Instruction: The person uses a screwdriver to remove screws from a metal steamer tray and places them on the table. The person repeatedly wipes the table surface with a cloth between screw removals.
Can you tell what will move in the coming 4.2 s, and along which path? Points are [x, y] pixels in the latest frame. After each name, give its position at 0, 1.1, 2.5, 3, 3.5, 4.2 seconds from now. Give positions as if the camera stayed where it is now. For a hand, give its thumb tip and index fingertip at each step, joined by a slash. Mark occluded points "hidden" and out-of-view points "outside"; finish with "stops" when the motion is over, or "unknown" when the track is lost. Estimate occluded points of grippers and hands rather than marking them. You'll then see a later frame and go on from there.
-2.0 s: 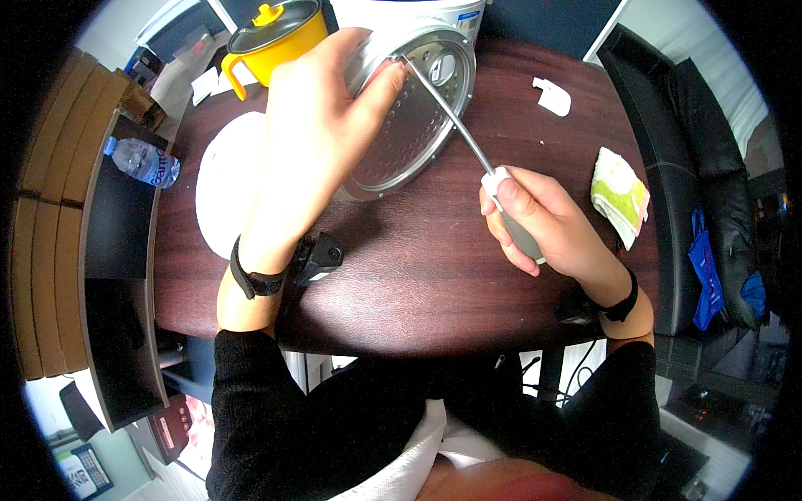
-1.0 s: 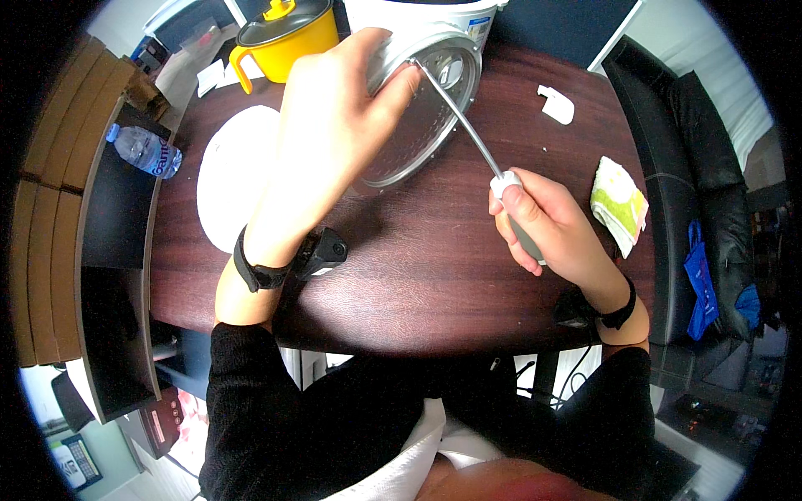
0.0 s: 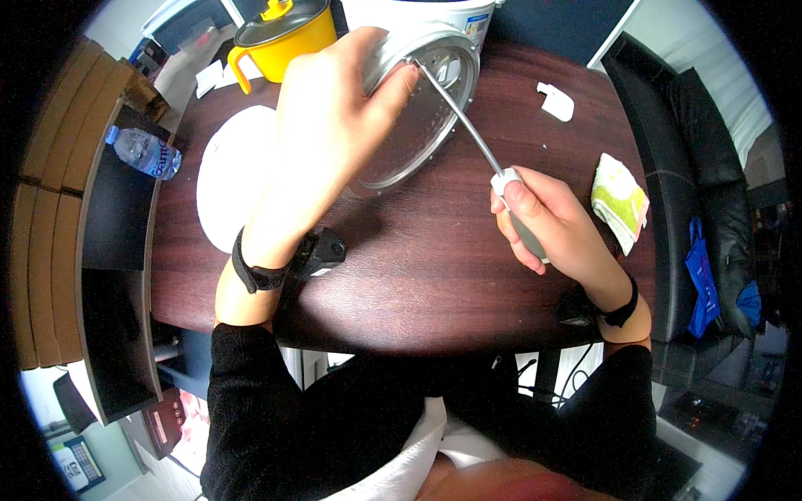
round perforated metal steamer tray: [406, 110] [411, 112] [388, 110] [389, 108] [395, 89] [398, 114]
gray and white handled screwdriver: [499, 170] [531, 142] [527, 102] [506, 126] [492, 130] [532, 116]
small metal screw: [412, 60] [422, 73] [395, 62] [387, 50] [384, 41] [404, 60]
left hand: [413, 73]/[384, 42] [417, 79]/[395, 60] [392, 63]/[365, 53] [393, 59]/[362, 38] [389, 50]/[354, 30] [400, 71]/[375, 39]
right hand: [507, 182]/[499, 215] [536, 165]/[547, 146] [599, 133]/[593, 118] [555, 151]/[544, 186] [535, 157]/[526, 202] [555, 153]/[582, 138]

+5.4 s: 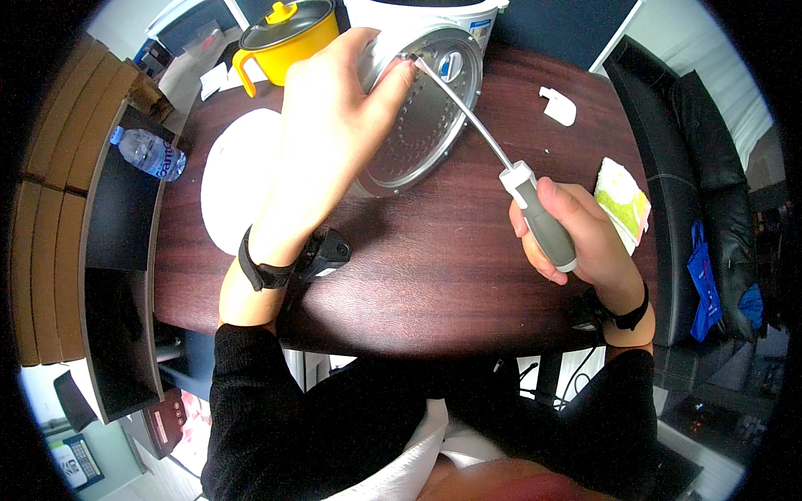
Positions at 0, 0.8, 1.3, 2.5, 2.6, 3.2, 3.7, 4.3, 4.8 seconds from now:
round perforated metal steamer tray: [412, 110] [396, 116] [411, 94] [414, 95] [414, 95] [414, 94] [405, 103] [403, 120] [402, 143]
gray and white handled screwdriver: [509, 165] [541, 126] [533, 140] [507, 151] [507, 151] [526, 123] [549, 135] [513, 220] [510, 223]
small metal screw: [412, 59] [408, 71] hidden [400, 46] [400, 46] [404, 53] hidden hidden [411, 76]
left hand: [411, 67]/[380, 40] [404, 75]/[380, 45] [406, 55]/[369, 30] [403, 54]/[369, 30] [402, 55]/[368, 29] [405, 59]/[374, 32] [404, 57]/[368, 37] [416, 67]/[374, 40] [414, 81]/[386, 72]
right hand: [546, 172]/[521, 235] [554, 159]/[570, 137] [575, 151]/[544, 191] [553, 154]/[521, 207] [551, 154]/[519, 207] [540, 153]/[558, 154] [578, 146]/[569, 182] [534, 238]/[544, 218] [420, 85]/[437, 82]

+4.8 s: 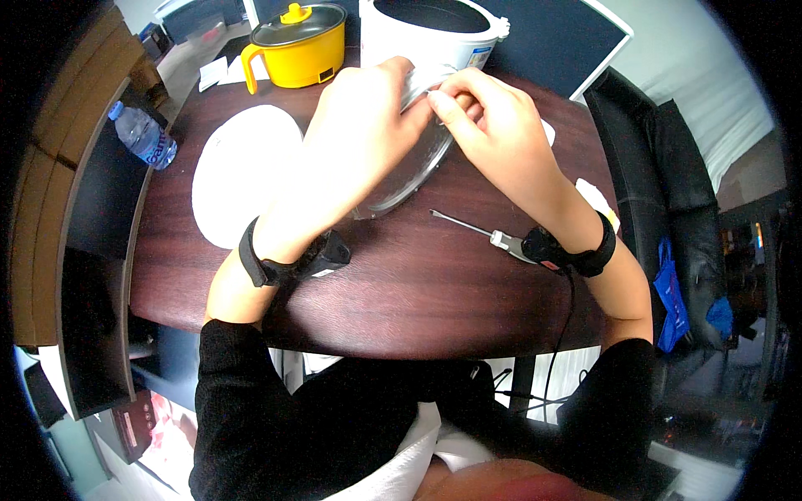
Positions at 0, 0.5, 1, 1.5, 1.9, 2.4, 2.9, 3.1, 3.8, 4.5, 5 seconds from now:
round perforated metal steamer tray: [411, 150] [409, 156] [407, 153] [404, 155] [395, 145] [399, 141] [402, 140] [428, 113] [484, 119] [480, 124] [451, 147]
small metal screw: [429, 91] [423, 92] [424, 88] [417, 87] [500, 128] [530, 172] stops
left hand: [430, 96]/[405, 85] [420, 97]/[397, 86] [420, 97]/[397, 85] [417, 95]/[395, 88] [412, 84]/[385, 68] [408, 93]/[378, 58] [416, 91]/[385, 58] [421, 68]/[388, 43] [410, 62]/[414, 74] [432, 86]/[424, 73] [436, 94]/[425, 86]
right hand: [435, 100]/[448, 100] [430, 101]/[442, 93] [433, 99]/[443, 85] [428, 98]/[441, 97] [505, 135]/[512, 133] [535, 171]/[537, 176] [530, 147]/[534, 153] [516, 117]/[519, 115] [562, 97]/[554, 86] [554, 97]/[551, 93] [512, 116]/[511, 103]

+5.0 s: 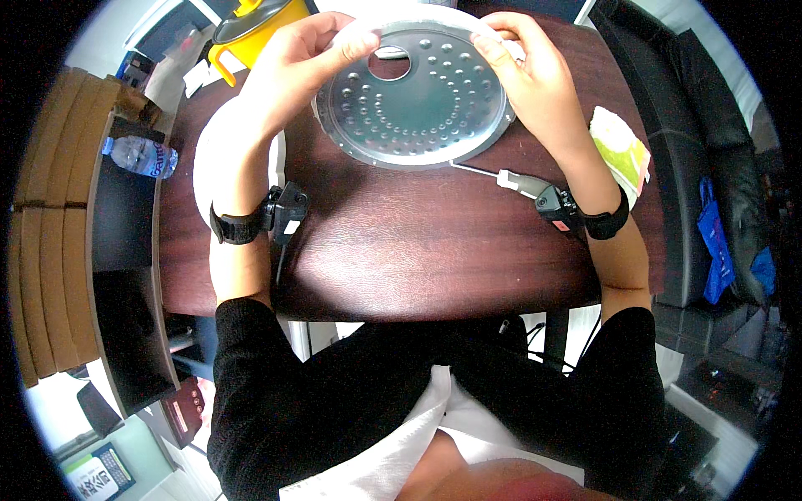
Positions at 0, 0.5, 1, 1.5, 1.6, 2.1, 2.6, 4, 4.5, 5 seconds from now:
round perforated metal steamer tray: [415, 90] [381, 85] [369, 84] [361, 88] [359, 88] [358, 91] [360, 90] [366, 78] [370, 74] [375, 52]
gray and white handled screwdriver: [497, 175] [497, 175] [507, 172] [475, 106] [459, 109] [447, 113] [446, 115] [455, 108] [464, 104] [462, 100]
left hand: [374, 40]/[371, 35] [352, 41]/[343, 30] [360, 40]/[333, 25] [364, 44]/[336, 14] [361, 41]/[335, 19] [360, 38]/[331, 32] [362, 39]/[333, 34] [363, 39]/[329, 23] [361, 33]/[325, 8] [360, 31]/[326, 11]
right hand: [478, 40]/[477, 28] [498, 69]/[502, 46] [526, 194]/[534, 180] [503, 130]/[479, 141] [491, 128]/[464, 146] [481, 131]/[453, 155] [478, 130]/[450, 154] [475, 104]/[465, 160] [486, 106]/[478, 152] [468, 111]/[471, 151]

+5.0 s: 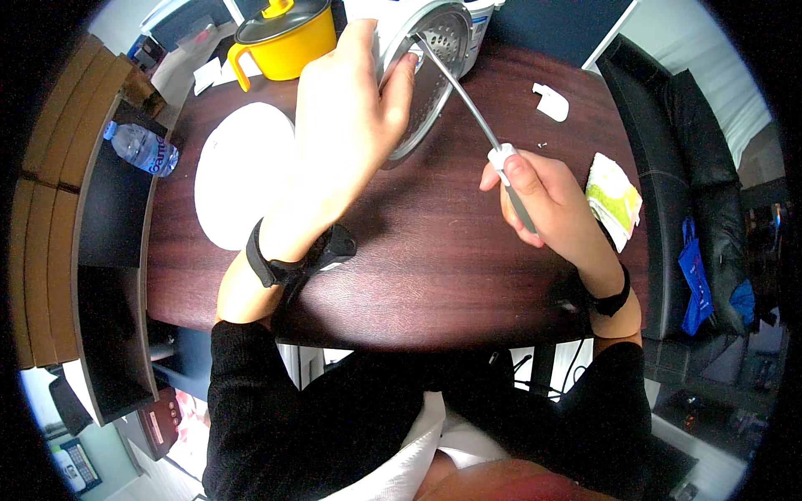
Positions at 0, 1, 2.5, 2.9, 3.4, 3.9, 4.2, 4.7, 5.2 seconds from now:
round perforated metal steamer tray: [424, 85] [435, 80] [435, 86] [435, 89] [417, 112] [429, 93] [431, 87] [427, 96] [428, 87]
gray and white handled screwdriver: [497, 147] [500, 160] [505, 164] [511, 155] [542, 133] [506, 164] [507, 162] [525, 135] [505, 153]
left hand: [412, 60]/[382, 32] [421, 63]/[396, 40] [421, 65]/[394, 36] [422, 67]/[398, 36] [422, 90]/[396, 42] [418, 69]/[391, 42] [415, 65]/[390, 31] [416, 69]/[392, 40] [415, 63]/[391, 32]
right hand: [502, 158]/[496, 195] [520, 163]/[499, 211] [522, 166]/[504, 219] [506, 176]/[515, 194] [543, 159]/[555, 135] [528, 160]/[506, 216] [517, 165]/[508, 213] [526, 158]/[542, 169] [512, 162]/[507, 206]

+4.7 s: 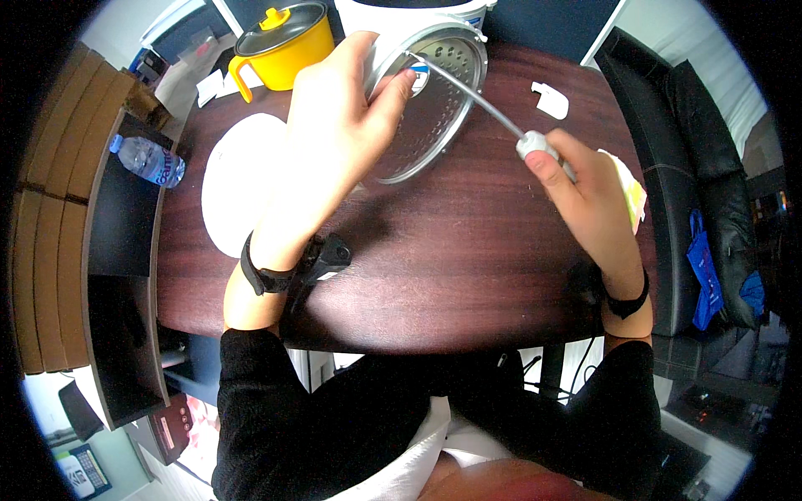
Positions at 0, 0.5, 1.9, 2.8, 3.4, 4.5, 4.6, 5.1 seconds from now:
round perforated metal steamer tray: [421, 103] [422, 94] [420, 94] [412, 116] [418, 95] [404, 108] [404, 107] [396, 111]
gray and white handled screwdriver: [521, 137] [501, 155] [500, 144] [522, 137] [508, 160] [526, 136] [523, 139] [497, 153]
left hand: [409, 77]/[384, 49] [408, 71]/[382, 42] [405, 71]/[380, 42] [405, 81]/[385, 45] [406, 69]/[382, 42] [399, 83]/[376, 57] [398, 82]/[374, 57] [392, 79]/[364, 68]
right hand: [522, 159]/[540, 169] [508, 164]/[506, 207] [506, 158]/[515, 190] [531, 151]/[539, 177] [538, 145]/[519, 215] [536, 145]/[543, 170] [537, 144]/[537, 178] [514, 157]/[507, 204]

